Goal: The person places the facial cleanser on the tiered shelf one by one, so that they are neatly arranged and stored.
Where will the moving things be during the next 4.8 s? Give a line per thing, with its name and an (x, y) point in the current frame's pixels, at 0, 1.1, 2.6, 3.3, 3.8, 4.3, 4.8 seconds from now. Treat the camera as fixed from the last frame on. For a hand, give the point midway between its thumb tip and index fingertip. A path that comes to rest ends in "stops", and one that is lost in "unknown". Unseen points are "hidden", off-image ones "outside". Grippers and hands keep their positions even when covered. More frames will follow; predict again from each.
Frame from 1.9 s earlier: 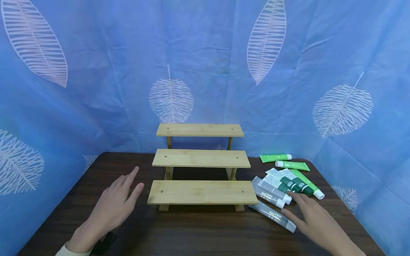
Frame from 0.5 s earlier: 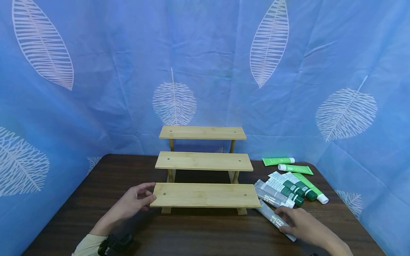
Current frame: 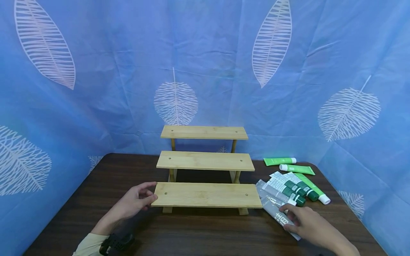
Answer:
gray cleanser tube with white cap: (280, 217) (267, 170) (213, 133) (197, 122) (187, 118) (182, 117) (178, 117)
right hand: (284, 219) (274, 175) (220, 141) (202, 128) (191, 123) (187, 122) (183, 123)

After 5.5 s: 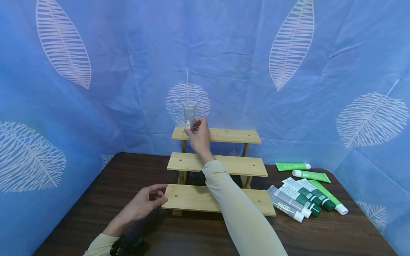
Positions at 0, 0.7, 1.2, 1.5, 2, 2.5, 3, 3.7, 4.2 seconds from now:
right hand: (195, 125) (221, 130) (243, 137) (258, 144) (279, 157) (286, 175) (286, 197) (286, 206) (286, 210)

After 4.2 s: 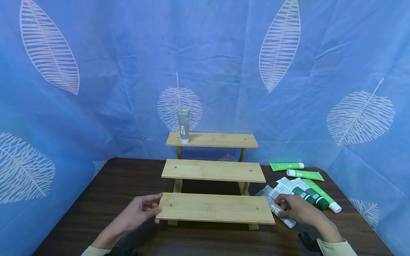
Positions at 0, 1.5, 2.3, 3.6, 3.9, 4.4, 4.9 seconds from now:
gray cleanser tube with white cap: (278, 210) (278, 173) (251, 139) (217, 124) (214, 124) (212, 124) (210, 125)
right hand: (281, 210) (285, 176) (258, 145) (222, 128) (219, 128) (217, 129) (216, 129)

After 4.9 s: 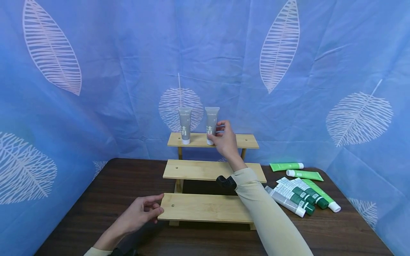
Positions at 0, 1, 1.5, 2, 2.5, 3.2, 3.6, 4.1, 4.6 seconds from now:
right hand: (217, 130) (217, 131) (223, 132) (238, 137) (261, 146) (291, 165) (293, 180) (292, 192) (292, 197)

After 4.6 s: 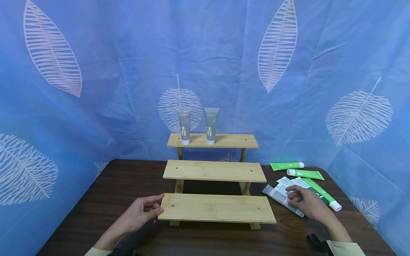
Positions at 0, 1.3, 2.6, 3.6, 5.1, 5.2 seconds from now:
gray cleanser tube with white cap: (283, 201) (282, 205) (280, 166) (257, 139) (238, 126) (238, 126)
right hand: (292, 196) (285, 203) (287, 168) (265, 140) (245, 127) (245, 126)

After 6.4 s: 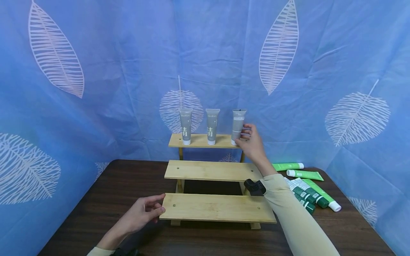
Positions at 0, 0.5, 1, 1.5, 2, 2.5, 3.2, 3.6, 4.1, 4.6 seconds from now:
white and dark green cleanser tube: (304, 202) (304, 202) (304, 202) (304, 202) (304, 202) (296, 200) (294, 202) (293, 203) (292, 203) (293, 193)
right hand: (245, 131) (261, 139) (280, 154) (295, 169) (303, 187) (303, 194) (302, 198) (298, 200) (296, 200) (298, 189)

